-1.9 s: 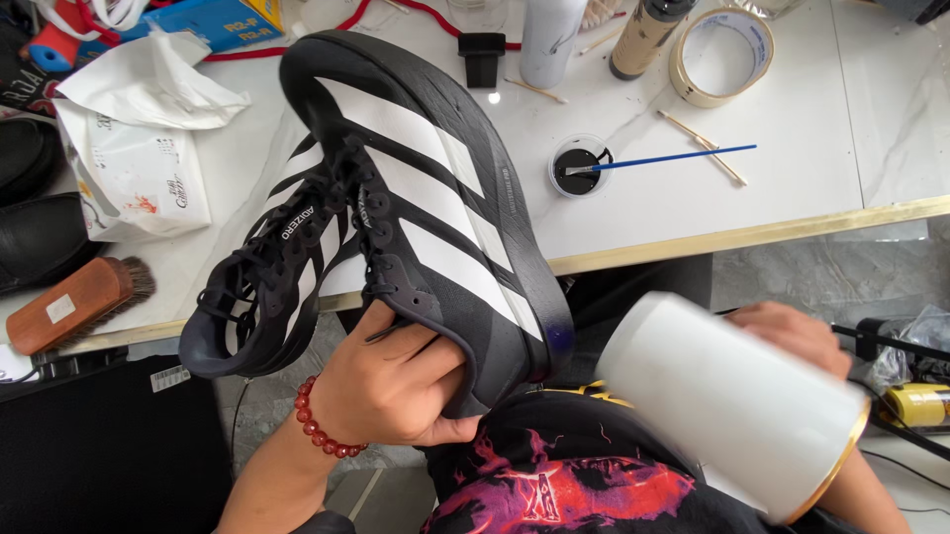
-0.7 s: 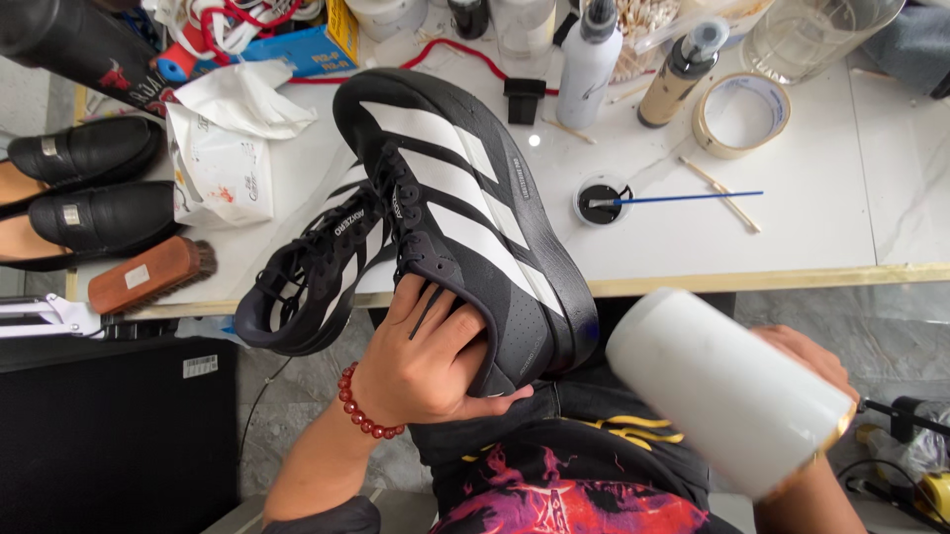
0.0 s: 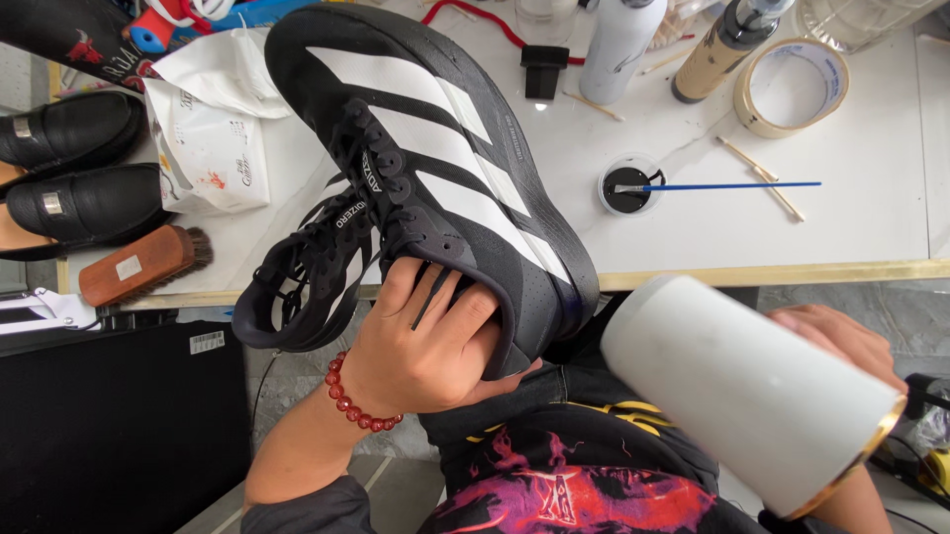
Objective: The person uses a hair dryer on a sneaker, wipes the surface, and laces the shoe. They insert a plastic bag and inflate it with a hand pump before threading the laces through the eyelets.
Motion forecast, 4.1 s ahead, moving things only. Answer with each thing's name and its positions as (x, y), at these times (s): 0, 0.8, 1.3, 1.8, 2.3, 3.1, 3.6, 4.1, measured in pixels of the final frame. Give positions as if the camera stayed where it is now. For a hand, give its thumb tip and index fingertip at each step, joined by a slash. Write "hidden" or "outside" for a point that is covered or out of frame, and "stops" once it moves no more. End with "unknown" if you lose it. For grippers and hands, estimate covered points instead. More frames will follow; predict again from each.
black sneaker with white stripes: (442, 185) (455, 184) (455, 179) (453, 192) (466, 210) (492, 237) (494, 231) (473, 207)
white hair dryer with gold rim: (754, 393) (722, 428) (711, 441) (723, 443) (744, 436) (769, 378) (749, 420) (771, 411)
left hand: (536, 363)/(481, 318) (480, 341)/(477, 329) (466, 346)/(476, 336) (463, 356)/(470, 346) (456, 368)/(462, 359) (450, 389)/(458, 377) (437, 399)/(452, 379) (486, 413)/(459, 353)
right hand: (736, 360)/(763, 321) (733, 388)/(748, 334) (724, 412)/(736, 344) (733, 419)/(746, 349) (739, 427)/(761, 346) (739, 401)/(773, 312) (744, 426)/(767, 331) (737, 429)/(765, 340)

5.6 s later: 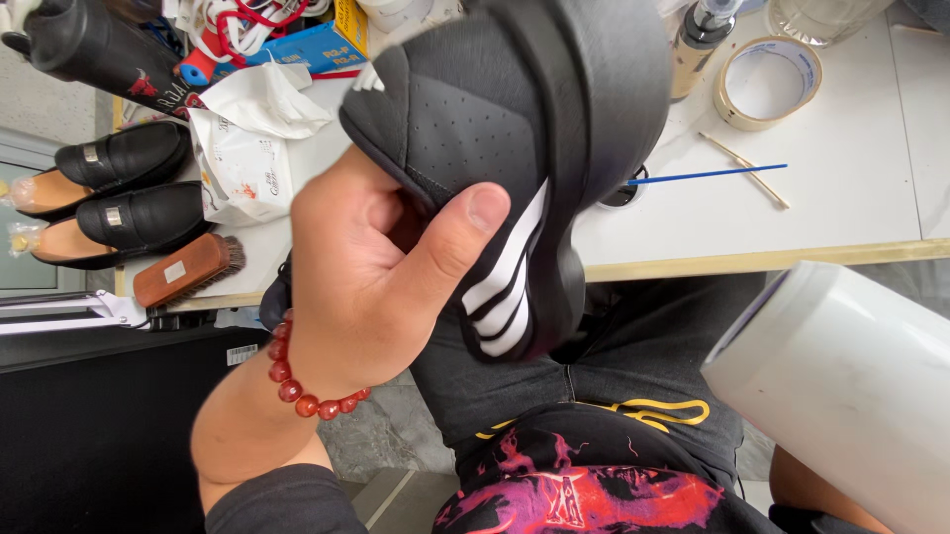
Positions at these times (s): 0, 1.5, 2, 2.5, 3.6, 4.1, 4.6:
black sneaker with white stripes: (517, 200) (490, 226) (488, 183) (486, 150) (478, 176) stops
white hair dryer with gold rim: (853, 389) (669, 294) (704, 373) (695, 364) (724, 432) (710, 440) (700, 441)
left hand: (486, 203)/(484, 165) (453, 137)/(483, 139) unknown
right hand: (729, 363)/(765, 305) (703, 283)/(726, 225) (725, 370)/(730, 302) (716, 347)/(729, 304) (745, 399)/(747, 331) (733, 424)/(739, 349) (718, 423)/(728, 340)

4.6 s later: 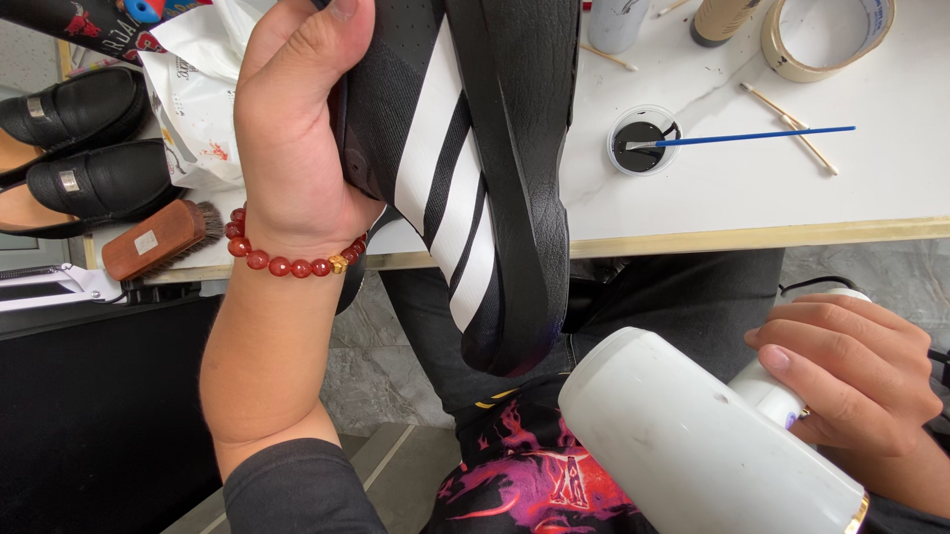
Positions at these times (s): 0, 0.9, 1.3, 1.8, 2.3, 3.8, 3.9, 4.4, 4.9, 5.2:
black sneaker with white stripes: (471, 156) (521, 219) (533, 239) (531, 261) (514, 264) (524, 275) (521, 276) (496, 280) (492, 283) (501, 294)
white hair dryer with gold rim: (715, 445) (877, 244) outside outside outside (719, 10) (726, 20) (762, 231) (813, 380) (912, 225)
left hand: (333, 11)/(388, 27) (474, 173)/(496, 150) (506, 222)/(523, 186) (536, 267)/(527, 241) (521, 259)/(513, 226) (544, 336)/(523, 307) (538, 335)/(521, 307) (527, 317)/(524, 287) (506, 281)/(495, 263) (496, 298)/(496, 271)
right hand: (734, 424)/(752, 337) (825, 299)/(886, 222) (921, 225)/(944, 180) outside (948, 158)/outside (877, 131)/outside (878, 143)/outside (917, 243)/(913, 136) (878, 320)/outside (884, 276)/outside

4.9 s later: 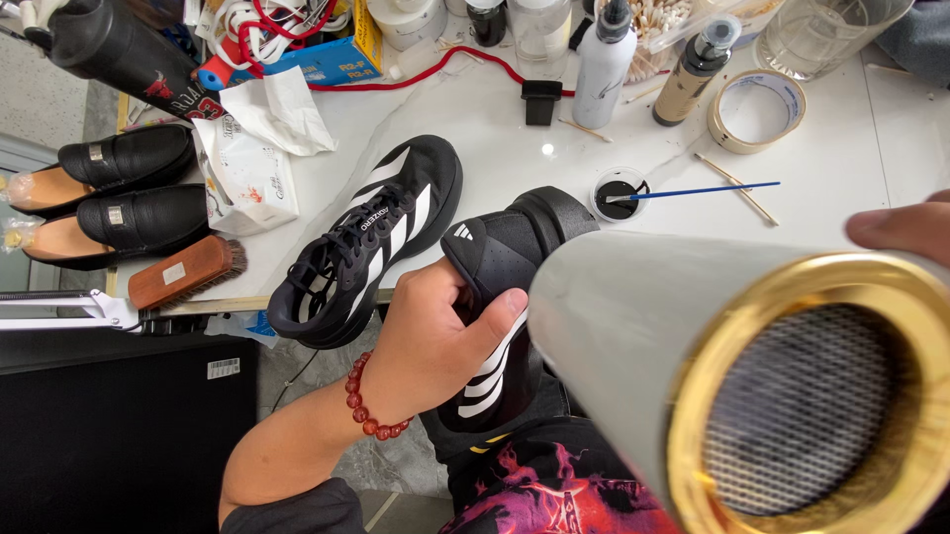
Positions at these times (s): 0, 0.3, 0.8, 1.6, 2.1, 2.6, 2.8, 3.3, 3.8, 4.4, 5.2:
black sneaker with white stripes: (505, 304) (512, 311) (523, 317) (525, 345) (530, 333) (514, 244) (504, 191) (500, 165) (564, 71) (527, 179) (499, 270)
white hair dryer with gold rim: (757, 378) (803, 259) (788, 152) (823, 252) (811, 267) (690, 395) (666, 441) outside (913, 126) outside hidden
left hand: (517, 300)/(507, 290) (509, 311)/(508, 294) (517, 364)/(511, 340) (494, 384)/(495, 361) (510, 366)/(514, 345) (488, 155)/(501, 158) (461, 94)/(484, 113) (483, 91)/(487, 84) (552, 148)/(553, 83) (429, 346)/(464, 324) (505, 425)/(479, 388)
right hand: (800, 333)/(866, 244) (798, 298)/(870, 202) (793, 256)/(872, 157) (795, 297)/(871, 223) (784, 319)/(854, 259) (740, 392)/(784, 358) (729, 405)/(762, 383) (912, 250)/outside (882, 222)/(943, 195) (706, 320)/(685, 249) (590, 327)/(546, 285)

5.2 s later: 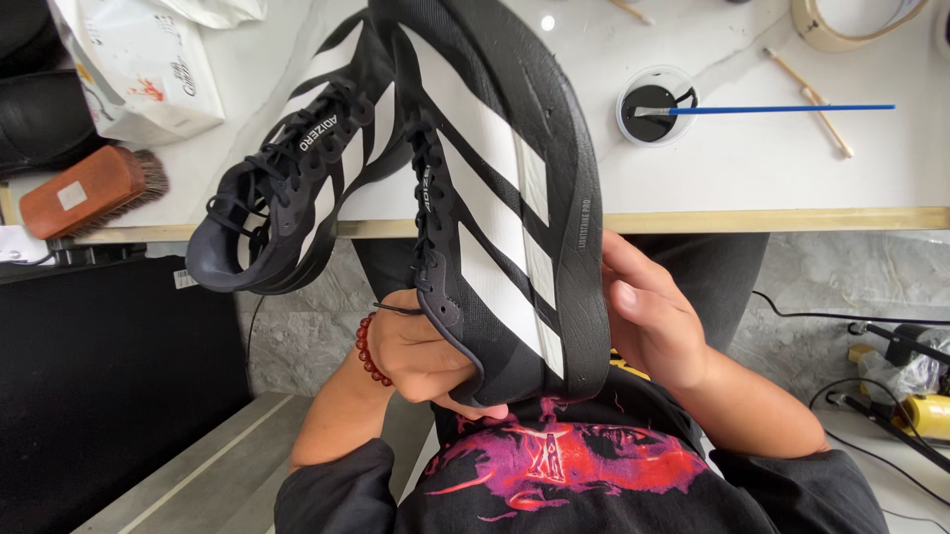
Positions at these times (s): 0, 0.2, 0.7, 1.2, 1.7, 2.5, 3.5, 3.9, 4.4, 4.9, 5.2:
black sneaker with white stripes: (502, 208) (492, 203) (491, 213) (523, 205) (522, 219) (521, 222) (477, 215) (472, 209) (524, 252) (535, 273) (544, 269)
left hand: (508, 396)/(477, 351) (503, 389)/(474, 356) (508, 402)/(479, 362) (512, 395)/(473, 348) (506, 410)/(468, 382) (504, 410)/(471, 387) (463, 390)/(428, 360) (456, 382)/(426, 349) (499, 427)/(465, 421) (513, 445)/(473, 439) (510, 441)/(501, 430)
right hand: (620, 290)/(559, 225) (615, 352)/(561, 243) (586, 367)/(559, 245) (579, 369)/(568, 229) (573, 362)/(554, 263) (575, 372)/(557, 267) (737, 319)/(666, 216) (649, 279)/(619, 231) (640, 256)/(587, 108) (649, 271)/(582, 124) (670, 281)/(587, 132)

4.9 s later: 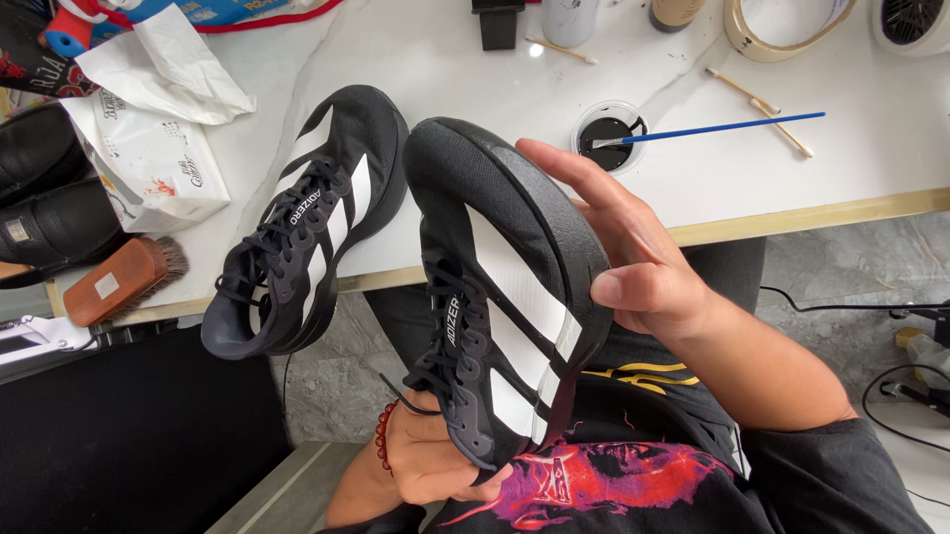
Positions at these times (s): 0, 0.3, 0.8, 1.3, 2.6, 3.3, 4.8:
black sneaker with white stripes: (502, 297) (508, 293) (512, 298) (500, 305) (505, 308) (517, 324) (447, 294)
left hand: (506, 464)/(467, 461) (502, 461)/(492, 450) (504, 451)/(488, 444) (489, 473)/(471, 461) (484, 379)/(475, 339) (483, 386)/(470, 349) (421, 356)/(415, 326)
right hand: (592, 293)/(524, 150) (611, 302)/(529, 158) (598, 303)/(536, 190) (590, 366)/(530, 190) (572, 340)/(558, 193) (578, 337)/(556, 230) (750, 230)/(706, 257)

